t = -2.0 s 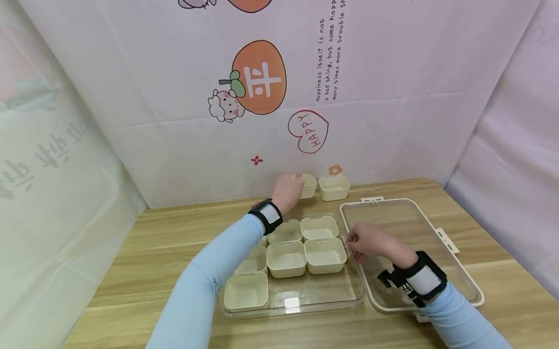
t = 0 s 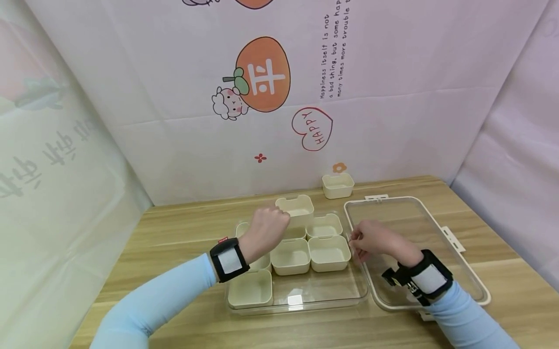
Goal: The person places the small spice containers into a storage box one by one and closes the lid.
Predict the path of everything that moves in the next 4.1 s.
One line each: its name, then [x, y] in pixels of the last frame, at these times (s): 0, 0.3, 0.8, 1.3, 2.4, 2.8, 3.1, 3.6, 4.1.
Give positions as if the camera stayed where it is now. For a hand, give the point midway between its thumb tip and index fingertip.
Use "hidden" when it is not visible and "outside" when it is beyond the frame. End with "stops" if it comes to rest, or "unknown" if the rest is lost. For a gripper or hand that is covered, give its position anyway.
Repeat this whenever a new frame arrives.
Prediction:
small cream spice container: [295, 209] [292, 214] [288, 221] [289, 232] [289, 258] [292, 265] [294, 273] [295, 281] [295, 282]
left hand: [282, 223] [280, 225] [275, 232] [275, 244] [274, 270] [275, 280] [275, 288] [274, 296] [276, 299]

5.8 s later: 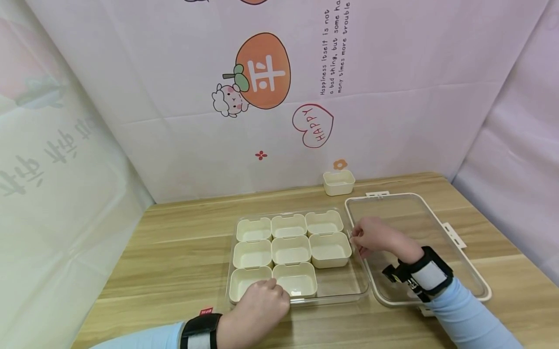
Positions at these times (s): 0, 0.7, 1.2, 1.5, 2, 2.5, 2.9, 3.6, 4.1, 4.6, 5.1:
left hand: [279, 299] [278, 298] [296, 268] [306, 240] [317, 212] [329, 198] [335, 189] [337, 180] [333, 181] [334, 185] [333, 186]

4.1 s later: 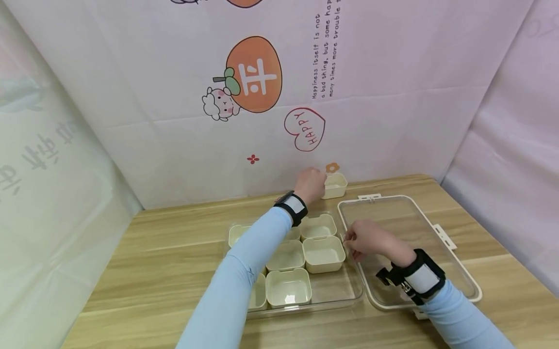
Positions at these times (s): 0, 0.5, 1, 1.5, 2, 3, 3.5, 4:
small cream spice container: [335, 185] [335, 185] [335, 185] [333, 186] [331, 187] [327, 183] [323, 180] [322, 185]
left hand: [325, 184] [326, 188] [326, 190] [328, 189] [328, 188] [324, 184] [319, 185] [316, 191]

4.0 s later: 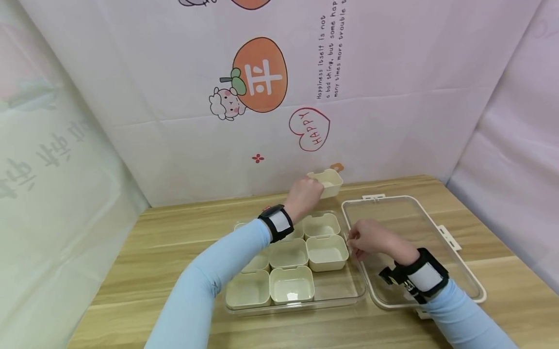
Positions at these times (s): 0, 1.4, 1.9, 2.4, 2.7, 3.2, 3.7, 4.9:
small cream spice container: [327, 183] [323, 203] [323, 212] [325, 220] [327, 226] [330, 239] [332, 251] [338, 271]
left hand: [320, 191] [314, 210] [311, 221] [312, 231] [314, 238] [314, 249] [315, 263] [321, 284]

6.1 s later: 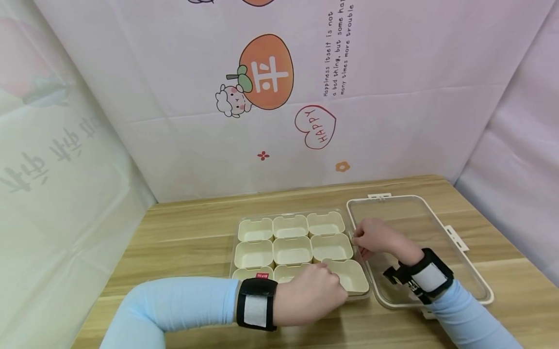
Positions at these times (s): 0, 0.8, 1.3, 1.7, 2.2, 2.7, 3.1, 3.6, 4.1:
left hand: [333, 293] [332, 293] [329, 296] [331, 297] [330, 297] [307, 275] [269, 251] [241, 244] [241, 245]
right hand: [358, 246] [358, 246] [358, 247] [358, 246] [358, 246] [362, 236] [379, 231] [393, 229] [407, 227]

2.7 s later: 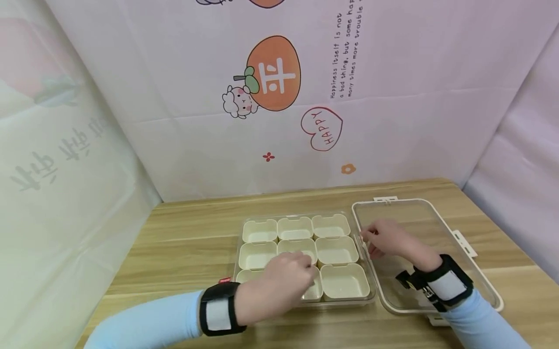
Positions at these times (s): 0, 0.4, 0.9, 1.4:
left hand: [313, 278] [274, 253] [246, 245] [246, 246]
right hand: [368, 239] [386, 234] [400, 233] [414, 231]

